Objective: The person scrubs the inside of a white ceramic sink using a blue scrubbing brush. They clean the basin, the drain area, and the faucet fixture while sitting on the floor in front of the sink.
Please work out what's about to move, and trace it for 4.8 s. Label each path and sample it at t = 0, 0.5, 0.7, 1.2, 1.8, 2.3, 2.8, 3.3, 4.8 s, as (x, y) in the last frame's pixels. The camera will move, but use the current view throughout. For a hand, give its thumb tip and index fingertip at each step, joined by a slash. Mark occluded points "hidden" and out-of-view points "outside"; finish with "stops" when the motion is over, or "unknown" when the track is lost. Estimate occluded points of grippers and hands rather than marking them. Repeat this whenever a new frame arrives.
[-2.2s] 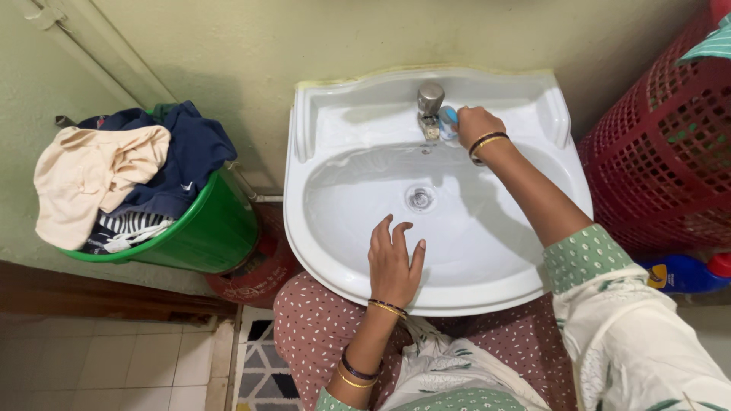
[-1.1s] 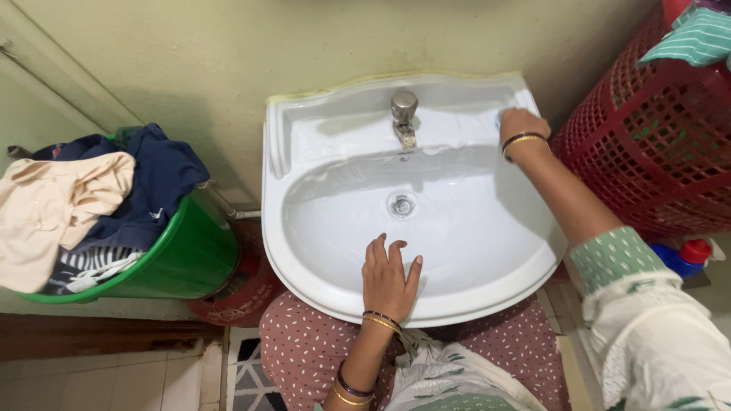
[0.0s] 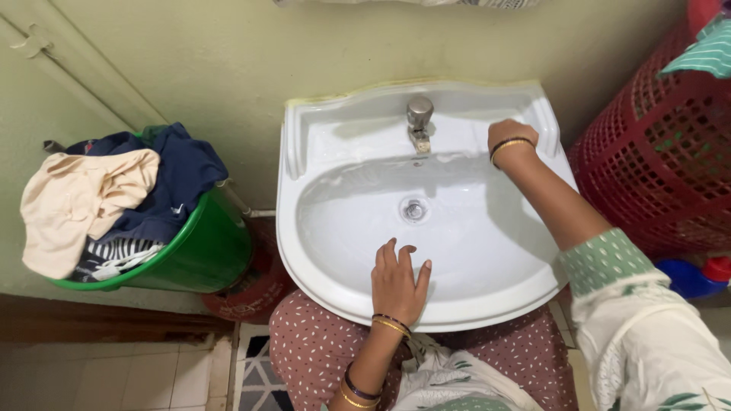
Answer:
blue scrubbing brush: (491, 115) (505, 113) (507, 115) (513, 119) (461, 115) (484, 127) (492, 132) (443, 148) (374, 153)
right hand: (501, 144)/(499, 141) (501, 136)/(499, 137) (503, 150)/(500, 151) (505, 145)/(503, 144) (475, 123)/(475, 124) (496, 129)/(493, 128) (506, 135)/(499, 133) (458, 165)/(453, 144) (394, 176)/(384, 152)

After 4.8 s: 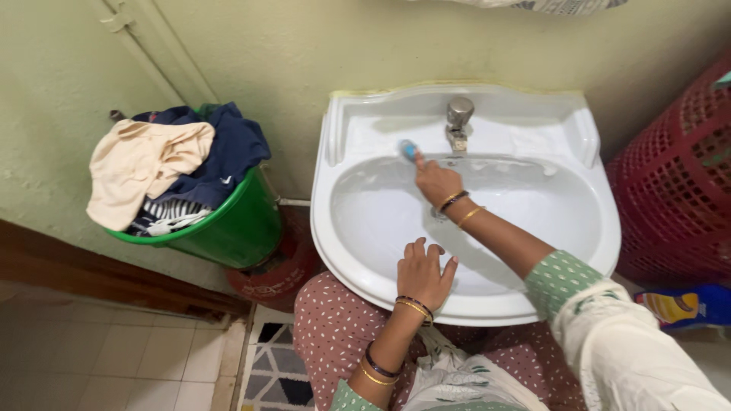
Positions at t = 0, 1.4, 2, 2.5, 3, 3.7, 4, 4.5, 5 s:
blue scrubbing brush: (410, 152) (364, 188) (411, 177) (445, 163) (484, 187) (516, 169) (537, 168) (513, 191) (384, 202)
left hand: (454, 260)/(439, 252) (430, 246)/(412, 229) (433, 249)/(417, 232) (434, 250)/(419, 235) (433, 251)/(419, 235) (436, 252)/(423, 238) (435, 249)/(421, 235) stops
right hand: (427, 175)/(420, 152) (393, 191)/(380, 178) (438, 185)/(426, 170) (472, 180)/(464, 167) (506, 183)/(498, 175) (544, 180)/(539, 172) (564, 180)/(558, 174) (530, 190)/(530, 186) (401, 209)/(403, 207)

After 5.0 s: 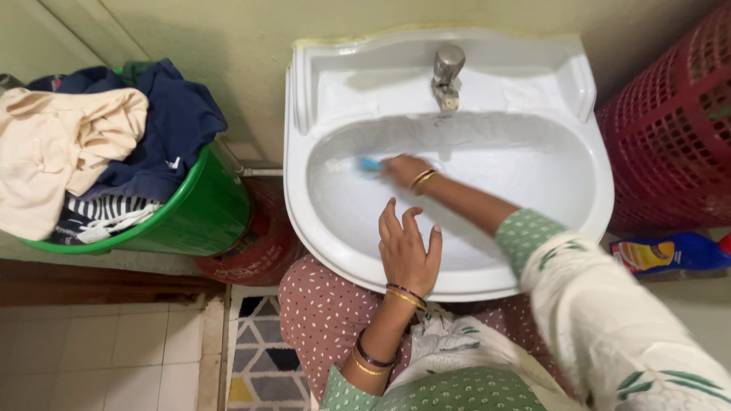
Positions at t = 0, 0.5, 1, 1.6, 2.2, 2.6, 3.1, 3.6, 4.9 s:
blue scrubbing brush: (370, 166) (441, 152) (441, 167) (432, 169) (431, 173) (428, 161) (430, 184) (431, 171) (370, 167)
left hand: (437, 229)/(417, 212) (439, 228)/(418, 210) (435, 228)/(416, 212) (430, 229)/(414, 213) (429, 225)/(414, 212) (429, 228)/(414, 216) (427, 226)/(414, 216) (425, 227)/(410, 215) (432, 222)/(404, 201)
right hand: (389, 173)/(391, 169) (450, 161)/(459, 162) (438, 174)/(451, 168) (441, 178)/(453, 178) (445, 174)/(448, 167) (447, 168)/(445, 164) (438, 184)/(442, 175) (447, 179)/(444, 175) (375, 184)/(378, 187)

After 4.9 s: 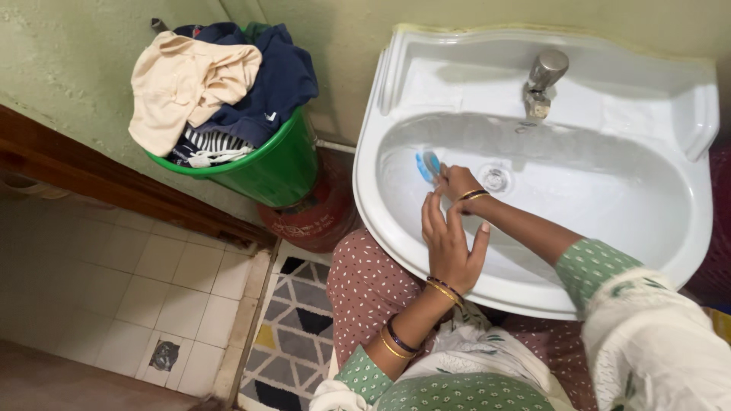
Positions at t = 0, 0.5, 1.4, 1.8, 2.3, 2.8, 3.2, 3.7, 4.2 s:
blue scrubbing brush: (432, 166) (459, 161) (420, 217) (441, 235) (477, 244) (509, 246) (495, 248) (532, 243) (595, 212)
left hand: (485, 226)/(461, 201) (478, 224)/(455, 198) (415, 220)/(400, 185) (431, 215)/(409, 185) (452, 222)/(430, 199) (454, 224)/(431, 204) stops
right hand: (432, 183)/(434, 186) (461, 172)/(467, 169) (442, 231)/(453, 230) (466, 248)/(470, 245) (499, 248)/(504, 247) (538, 248)/(543, 248) (521, 256)/(534, 256) (559, 247)/(567, 246) (608, 222)/(607, 213)

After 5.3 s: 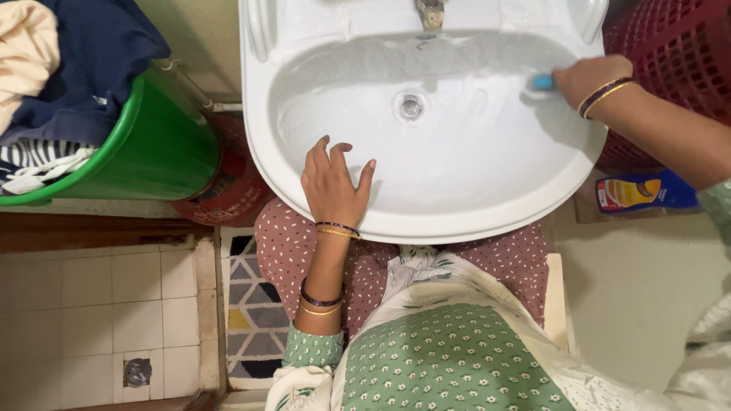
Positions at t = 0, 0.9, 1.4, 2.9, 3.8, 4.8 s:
blue scrubbing brush: (543, 82) (363, 99) (429, 89) (412, 107) (415, 119) (427, 135)
left hand: (373, 163)/(347, 149) (358, 152)/(337, 140) stops
right hand: (558, 93)/(557, 84) (389, 107)/(368, 87) (446, 98)/(438, 85) (431, 111)/(427, 105) (422, 127)/(423, 121) (438, 141)/(445, 136)

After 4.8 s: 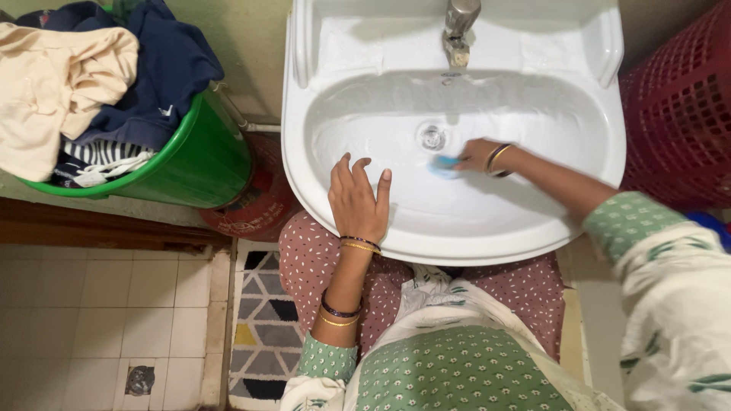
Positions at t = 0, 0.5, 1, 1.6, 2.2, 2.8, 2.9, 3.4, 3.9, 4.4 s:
blue scrubbing brush: (447, 162) (434, 146) (443, 134) (366, 166) (463, 128) (444, 130) (437, 137) (451, 135) (440, 145) (398, 120)
left hand: (388, 172)/(366, 162) (389, 172)/(368, 163) (387, 172)/(368, 162) (376, 173)/(354, 148) stops
right hand: (457, 169)/(464, 164) (450, 152)/(456, 149) (449, 146)/(456, 145) (382, 174)/(382, 172) (472, 137)/(479, 140) (450, 143)/(461, 142) (447, 147)/(459, 146) (458, 144)/(463, 144) (447, 153)/(459, 152) (405, 134)/(412, 135)

